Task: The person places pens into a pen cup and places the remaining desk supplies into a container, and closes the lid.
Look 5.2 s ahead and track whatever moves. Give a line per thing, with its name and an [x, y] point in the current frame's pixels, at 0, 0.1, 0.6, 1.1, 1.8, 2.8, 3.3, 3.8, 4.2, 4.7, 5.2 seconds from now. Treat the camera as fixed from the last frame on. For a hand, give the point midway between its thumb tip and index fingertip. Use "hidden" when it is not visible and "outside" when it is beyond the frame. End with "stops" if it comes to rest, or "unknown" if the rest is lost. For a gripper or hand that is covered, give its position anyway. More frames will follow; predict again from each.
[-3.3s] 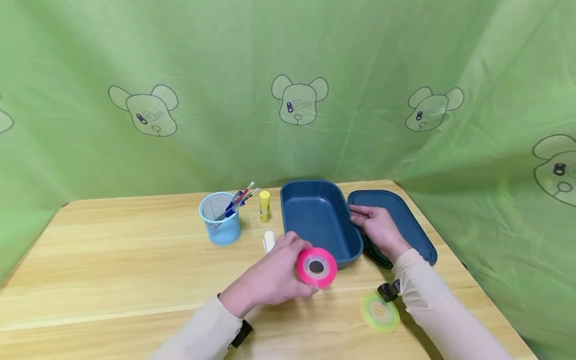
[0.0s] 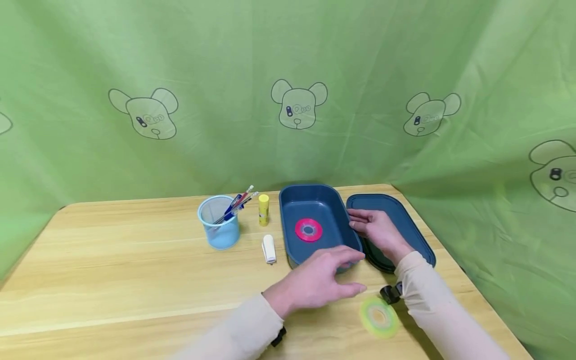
yellow-green tape roll: [379, 317] [379, 317] [379, 317] [379, 317] [379, 318] [374, 316] [370, 311] [360, 291] [334, 253] [321, 230] [326, 238]
left hand: [378, 270] [383, 277] [393, 302] [391, 311] [392, 317] [384, 317] [380, 311] [371, 290] [347, 253] [335, 229] [339, 237]

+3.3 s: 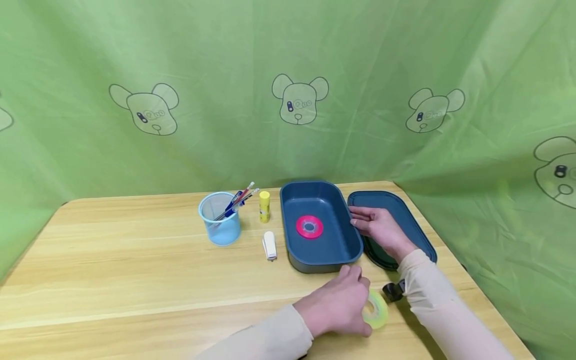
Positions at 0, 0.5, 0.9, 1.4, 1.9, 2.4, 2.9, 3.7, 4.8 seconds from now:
yellow-green tape roll: [370, 308] [361, 289] [334, 250] [322, 227] [326, 235] [321, 253] stops
left hand: [380, 308] [372, 287] [348, 250] [336, 227] [340, 234] [338, 226] [326, 223] [293, 227] [288, 242]

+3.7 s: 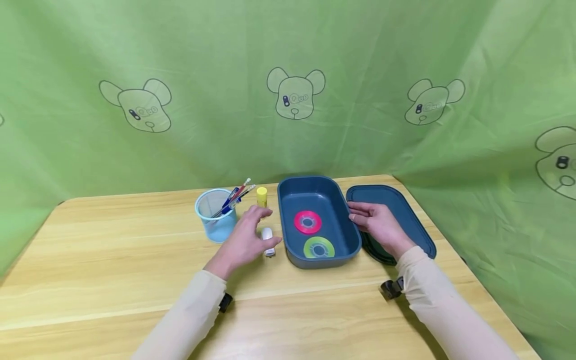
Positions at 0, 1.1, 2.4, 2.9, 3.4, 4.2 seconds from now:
small white stapler: [268, 241] [268, 241] [268, 236] [275, 223] [307, 216] [337, 221]
left hand: [291, 224] [286, 239] [285, 233] [292, 221] [323, 216] [355, 219]

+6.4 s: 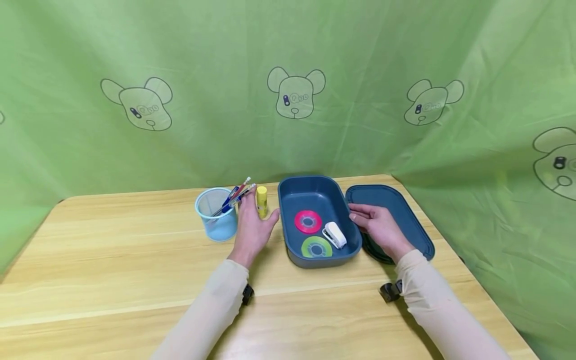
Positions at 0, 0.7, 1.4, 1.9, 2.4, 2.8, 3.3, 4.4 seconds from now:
yellow glue stick: [262, 202] [261, 200] [264, 201] [268, 202] [272, 203] [276, 199] [290, 192] [297, 184]
left hand: [282, 197] [280, 197] [280, 201] [284, 203] [289, 204] [293, 198] [306, 190] [312, 179]

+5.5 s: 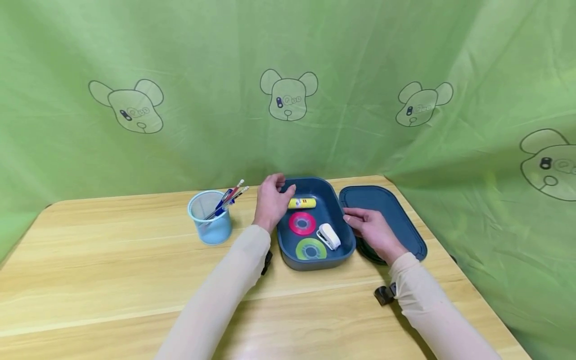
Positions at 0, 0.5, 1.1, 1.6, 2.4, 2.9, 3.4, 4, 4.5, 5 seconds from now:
dark blue container lid: [384, 223] [384, 223] [384, 223] [384, 223] [384, 223] [382, 224] [382, 224] [385, 221] [388, 213] [384, 205]
left hand: [304, 181] [306, 183] [296, 192] [289, 206] [291, 215] stops
right hand: [356, 212] [356, 211] [356, 211] [359, 210] [417, 212] [425, 224] [426, 224] [429, 220] [433, 215] [430, 207]

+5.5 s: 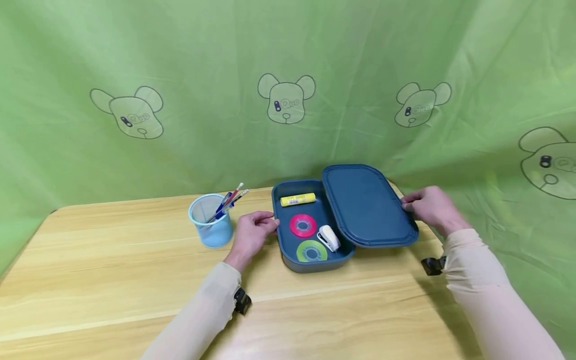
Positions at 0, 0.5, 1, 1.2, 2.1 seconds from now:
dark blue container lid: [367, 204] [349, 207] [330, 209] [325, 211] [315, 204]
left hand: [291, 217] [289, 215] [292, 202] [297, 204] [291, 198]
right hand: [413, 204] [395, 203] [377, 204] [372, 206] [365, 201]

